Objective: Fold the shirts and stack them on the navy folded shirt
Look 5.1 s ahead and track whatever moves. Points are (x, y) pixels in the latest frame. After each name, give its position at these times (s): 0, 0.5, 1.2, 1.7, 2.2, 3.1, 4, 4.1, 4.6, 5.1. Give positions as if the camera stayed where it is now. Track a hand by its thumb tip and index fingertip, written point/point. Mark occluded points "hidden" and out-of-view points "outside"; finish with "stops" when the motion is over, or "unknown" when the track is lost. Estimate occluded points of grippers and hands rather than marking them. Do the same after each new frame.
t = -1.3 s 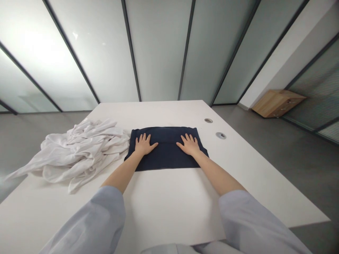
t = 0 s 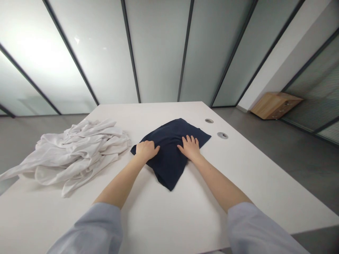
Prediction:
navy shirt: (171, 148) (170, 148) (170, 150) (170, 151) (170, 153) (167, 152) (167, 121) (167, 116) (165, 139) (165, 141)
left hand: (159, 148)/(153, 148) (163, 149)/(157, 142) (152, 143)/(147, 139) (153, 140)/(147, 131) (150, 139)/(148, 131) (147, 145)/(150, 139) (142, 116)/(144, 110) (142, 119)/(144, 111) (144, 151)/(148, 144) (146, 151)/(148, 141)
right hand: (177, 145)/(181, 138) (175, 146)/(178, 139) (188, 140)/(192, 140) (188, 138)/(188, 137) (190, 138)/(188, 135) (188, 142)/(183, 140) (194, 114)/(190, 112) (194, 118)/(190, 113) (189, 151)/(182, 144) (186, 150)/(182, 147)

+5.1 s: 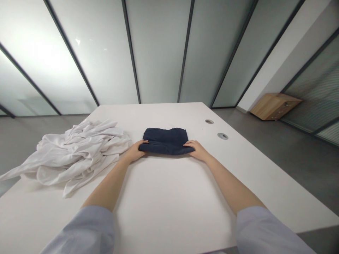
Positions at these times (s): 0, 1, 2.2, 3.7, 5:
navy shirt: (166, 141) (164, 144) (164, 144) (169, 149) (211, 129)
left hand: (147, 151)/(149, 142) (143, 140)/(143, 141) (154, 150)/(146, 137) (146, 146)/(145, 144) (141, 142)/(138, 144)
right hand: (186, 151)/(183, 147) (187, 142)/(190, 146) (180, 149)/(180, 143) (177, 151)/(176, 143) (209, 133)/(216, 133)

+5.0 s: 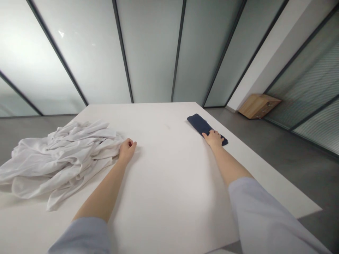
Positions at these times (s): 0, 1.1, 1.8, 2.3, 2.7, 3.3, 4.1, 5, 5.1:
navy shirt: (206, 128) (218, 132) stops
white button-up shirt: (79, 143) (79, 143) (79, 143) (84, 146) (84, 138) (156, 141) (170, 140) (164, 152) (165, 149)
left hand: (135, 143)/(133, 146) (141, 148)/(142, 147) (137, 144)/(137, 142) (96, 134)/(91, 130) (83, 122)/(85, 124) (156, 146)/(152, 141) (157, 148)/(156, 146) (141, 143)/(144, 139) (141, 142)/(143, 139)
right hand: (204, 133)/(210, 132) (172, 147)/(172, 141) (173, 147)/(172, 141) (173, 146)/(173, 141) (173, 147)/(172, 142) (192, 134)/(194, 127) (175, 143)/(181, 137) (165, 154)/(164, 144) (167, 150)/(168, 141)

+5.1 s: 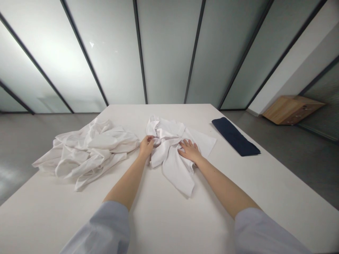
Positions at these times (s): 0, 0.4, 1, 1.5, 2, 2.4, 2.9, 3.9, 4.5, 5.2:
white button-up shirt: (176, 150) (182, 145) (181, 146) (180, 145) (177, 152) (176, 150) (177, 152) (176, 158) (174, 158) (169, 156)
crumpled white shirt: (87, 152) (87, 152) (93, 145) (102, 143) stops
left hand: (152, 141)/(154, 138) (140, 133)/(134, 125) (135, 139)/(127, 136) (171, 149)/(169, 143) (166, 146)/(166, 145) (168, 150)/(165, 141) (170, 153)/(164, 144) (165, 147)/(166, 144) (159, 140)/(159, 130) (137, 134)/(127, 128)
right hand: (178, 151)/(179, 142) (183, 147)/(187, 141) (182, 147)/(186, 141) (180, 148)/(186, 140) (181, 149)/(181, 144) (190, 142)/(190, 141) (185, 147)/(189, 140) (185, 147)/(187, 141) (180, 151)/(177, 144) (188, 142)/(186, 146)

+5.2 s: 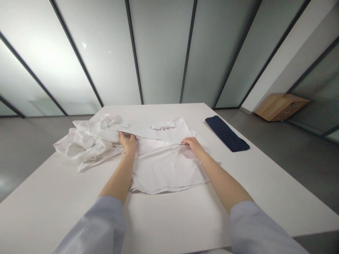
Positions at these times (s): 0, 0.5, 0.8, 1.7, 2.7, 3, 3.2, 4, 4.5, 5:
white button-up shirt: (164, 155) (164, 156) (164, 156) (167, 157) (170, 163) (168, 166) (167, 166) (170, 170) (171, 177) (170, 175)
left hand: (133, 135)/(123, 129) (133, 135)/(128, 131) (125, 133)/(126, 134) (149, 139)/(147, 137) (147, 143)/(148, 138) (153, 141)/(152, 138) (149, 137)/(148, 136) (157, 146)/(153, 139) (155, 148)/(151, 137) unknown
right hand: (183, 141)/(181, 144) (176, 148)/(177, 151) (190, 134)/(188, 137) (178, 148)/(178, 142) (184, 152)/(182, 143) (179, 154)/(180, 146) (180, 156)/(180, 148) (177, 152)/(179, 147) (178, 148)/(179, 144) (174, 126)/(172, 128)

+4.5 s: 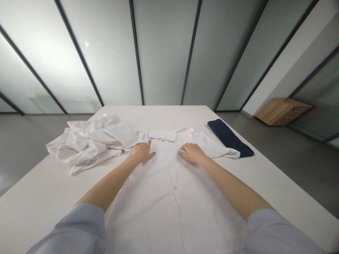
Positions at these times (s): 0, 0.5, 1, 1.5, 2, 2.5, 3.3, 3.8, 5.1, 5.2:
white button-up shirt: (171, 182) (169, 179) (171, 178) (170, 169) (169, 165) stops
right hand: (178, 151)/(179, 148) (175, 128)/(173, 130) (174, 152)/(176, 144) (174, 144)/(177, 138) (189, 144)/(190, 138) (201, 143)/(201, 142) (170, 158)/(166, 157) (183, 148)/(180, 148) (190, 144)/(186, 144) (189, 144)/(186, 144)

